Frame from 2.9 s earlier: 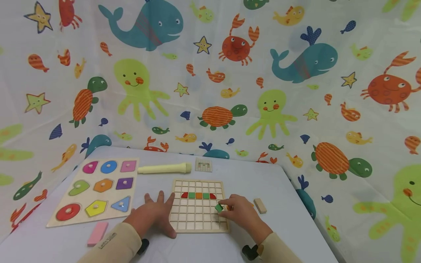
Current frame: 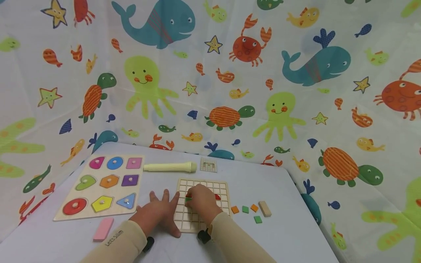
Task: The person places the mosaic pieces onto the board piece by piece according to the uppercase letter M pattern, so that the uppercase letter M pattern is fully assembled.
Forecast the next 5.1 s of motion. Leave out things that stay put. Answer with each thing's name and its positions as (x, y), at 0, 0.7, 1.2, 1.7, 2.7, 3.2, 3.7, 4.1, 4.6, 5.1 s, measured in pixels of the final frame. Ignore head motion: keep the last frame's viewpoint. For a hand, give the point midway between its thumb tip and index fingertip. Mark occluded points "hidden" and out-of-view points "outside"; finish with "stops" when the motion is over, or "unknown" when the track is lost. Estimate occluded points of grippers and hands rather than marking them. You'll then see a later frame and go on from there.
orange square mosaic tile: (235, 210) (235, 210) (235, 210) (235, 210) (235, 210) (235, 210) (235, 209) (236, 209) (224, 204) (221, 214)
right hand: (182, 204) (183, 209) (184, 208) (184, 205) (224, 206) (242, 212) (231, 213) (232, 212) (219, 209) (214, 213)

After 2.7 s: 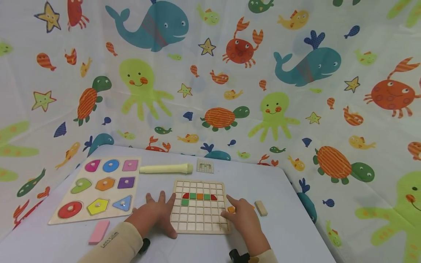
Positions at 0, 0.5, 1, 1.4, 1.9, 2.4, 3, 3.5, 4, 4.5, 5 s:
orange square mosaic tile: (232, 210) (232, 210) (231, 209) (232, 208) (220, 204) (217, 214) (217, 215) (213, 208) (192, 205) (188, 208) (184, 211)
right hand: (220, 206) (238, 212) (228, 213) (228, 212) (215, 210) (210, 213) (212, 220) (207, 213) (186, 211) (180, 214) (183, 212)

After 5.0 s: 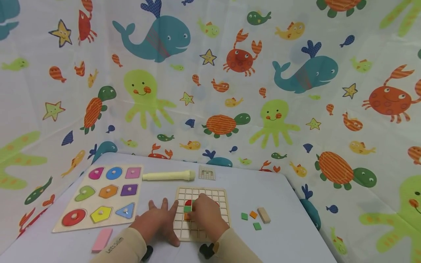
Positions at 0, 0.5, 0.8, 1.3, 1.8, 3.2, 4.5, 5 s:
green square mosaic tile: (245, 216) (245, 216) (245, 216) (245, 216) (245, 216) (228, 202) (206, 208) (202, 208)
right hand: (186, 218) (187, 224) (185, 231) (235, 218) (236, 221) (223, 203) (200, 212) (197, 212)

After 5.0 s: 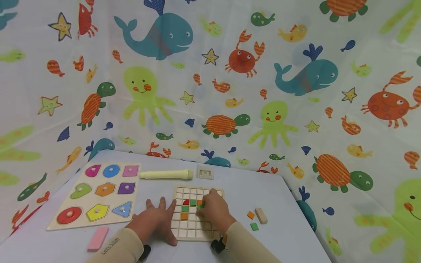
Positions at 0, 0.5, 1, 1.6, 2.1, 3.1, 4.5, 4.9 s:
green square mosaic tile: (254, 226) (254, 226) (254, 226) (254, 226) (254, 227) (255, 227) (245, 218) (234, 215)
right hand: (196, 212) (195, 211) (199, 217) (201, 215) (224, 229) (250, 231) (241, 224) (233, 219)

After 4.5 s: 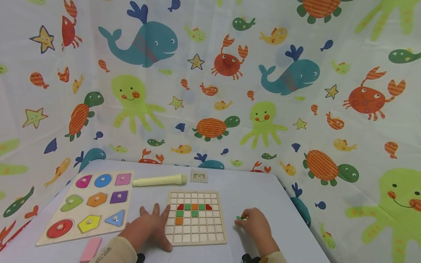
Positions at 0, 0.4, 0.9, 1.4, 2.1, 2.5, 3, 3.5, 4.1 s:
green square mosaic tile: (239, 218) (229, 216) (212, 224) (213, 223) (212, 212) (205, 220) stops
right hand: (235, 224) (227, 220) (211, 222) (206, 227) (207, 215) (205, 217) (197, 225) (197, 223) (201, 223)

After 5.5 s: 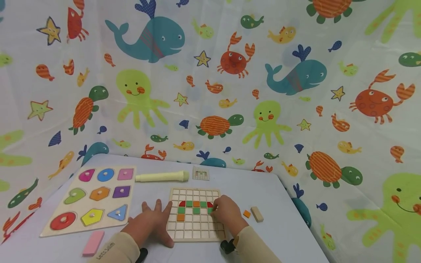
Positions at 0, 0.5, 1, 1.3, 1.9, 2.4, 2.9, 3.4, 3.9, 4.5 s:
orange square mosaic tile: (247, 214) (247, 214) (247, 214) (247, 214) (248, 214) (247, 214) (235, 213) stops
right hand: (208, 216) (203, 219) (224, 216) (245, 214) (244, 217) (243, 218) (235, 214) (230, 217) stops

